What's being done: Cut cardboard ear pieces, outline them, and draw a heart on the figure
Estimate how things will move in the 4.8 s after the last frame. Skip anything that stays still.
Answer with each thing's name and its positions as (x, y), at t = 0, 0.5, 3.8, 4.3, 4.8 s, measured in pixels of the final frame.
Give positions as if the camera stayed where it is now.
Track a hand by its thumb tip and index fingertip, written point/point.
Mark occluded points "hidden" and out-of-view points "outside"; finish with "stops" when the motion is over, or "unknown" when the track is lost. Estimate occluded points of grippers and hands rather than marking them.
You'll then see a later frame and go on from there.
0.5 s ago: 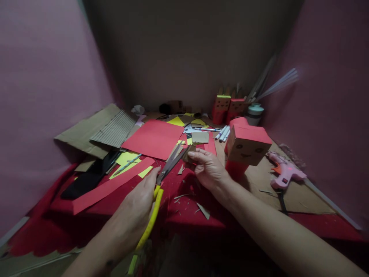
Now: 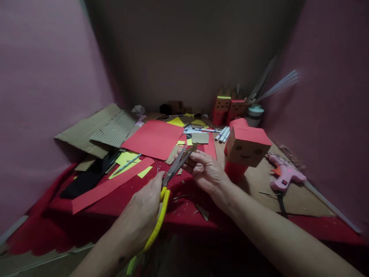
cardboard ear piece: (189, 155) (189, 157) (187, 159) stops
cardboard ear piece: (189, 155) (189, 157) (187, 159) stops

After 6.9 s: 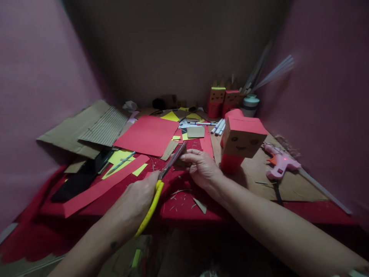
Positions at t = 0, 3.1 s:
yellow-handled scissors: (160, 178) (145, 149)
cardboard ear piece: (181, 157) (172, 162)
cardboard ear piece: (181, 157) (172, 162)
left hand: (159, 187)/(161, 188) (164, 148)/(162, 150)
right hand: (177, 158)/(180, 156) (166, 168)/(172, 166)

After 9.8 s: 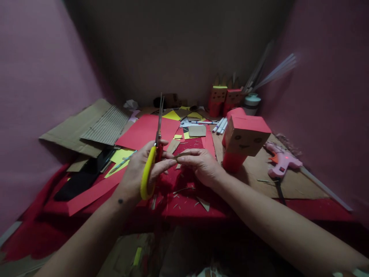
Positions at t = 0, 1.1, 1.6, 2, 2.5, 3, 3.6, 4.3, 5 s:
yellow-handled scissors: (156, 146) (177, 134) stops
cardboard ear piece: (178, 157) (188, 150) (187, 150) (187, 145) (186, 149) (188, 144) (188, 144) (189, 142) (185, 144)
cardboard ear piece: (178, 157) (188, 150) (187, 150) (187, 145) (186, 149) (188, 144) (188, 144) (189, 142) (185, 144)
left hand: (181, 158)/(167, 146) (187, 140)/(186, 140) (187, 142)/(187, 140) (188, 142)/(190, 141) (187, 143)/(189, 142) (183, 137)/(186, 138) (186, 142)/(188, 141) stops
right hand: (172, 160)/(174, 159) (182, 145)/(182, 150) (182, 155)/(186, 153) (182, 145)/(186, 148) (183, 148)/(188, 151) (186, 141)/(187, 147) (183, 145)/(189, 149) (180, 147)/(191, 146) (181, 146)/(185, 138)

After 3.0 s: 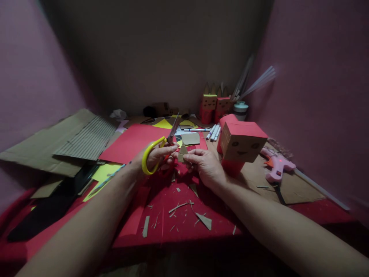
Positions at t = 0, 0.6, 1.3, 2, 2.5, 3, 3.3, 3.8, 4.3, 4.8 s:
yellow-handled scissors: (170, 139) (172, 140) (172, 141) (169, 140) (171, 139) (166, 136) (153, 130) (186, 85) (207, 99) (211, 100)
cardboard ear piece: (183, 153) (182, 153) (184, 151) (180, 154) (178, 152) (178, 151) (171, 143) (209, 102) (227, 119) (231, 120)
cardboard ear piece: (183, 153) (182, 153) (184, 152) (179, 154) (178, 152) (186, 149) (178, 155) (261, 105) (251, 115) (251, 119)
left hand: (177, 146)/(180, 147) (180, 151)/(182, 150) (180, 150)/(183, 150) (181, 149)/(180, 148) (180, 147)/(179, 145) (174, 143)/(173, 141) (166, 134)/(166, 133) (206, 89)/(201, 88) (225, 104)/(219, 104) (226, 104)/(221, 104)
right hand: (180, 150)/(182, 156) (177, 155)/(184, 159) (175, 157)/(186, 155) (176, 157)/(179, 147) (175, 156)/(181, 151) (180, 151)/(181, 150) (177, 158)/(173, 162) (272, 98)/(271, 104) (260, 108)/(260, 114) (257, 116)/(257, 117)

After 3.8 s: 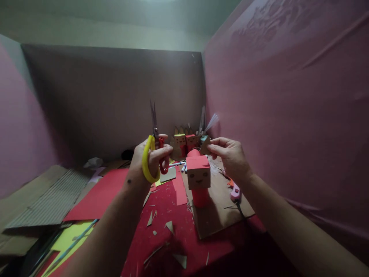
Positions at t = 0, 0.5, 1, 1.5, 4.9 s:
yellow-handled scissors: (156, 138) (172, 145) (175, 146) (175, 146) (115, 203)
cardboard ear piece: (172, 148) (189, 157) (191, 158) (190, 157) (170, 213)
cardboard ear piece: (205, 146) (203, 153) (203, 156) (203, 156) (179, 210)
left hand: (169, 139)/(168, 138) (185, 147)/(183, 146) (186, 147)/(184, 147) (185, 147)/(184, 147) (120, 210)/(117, 206)
right hand: (206, 145)/(208, 147) (203, 150)/(205, 153) (203, 155)/(203, 155) (204, 156)/(203, 153) outside

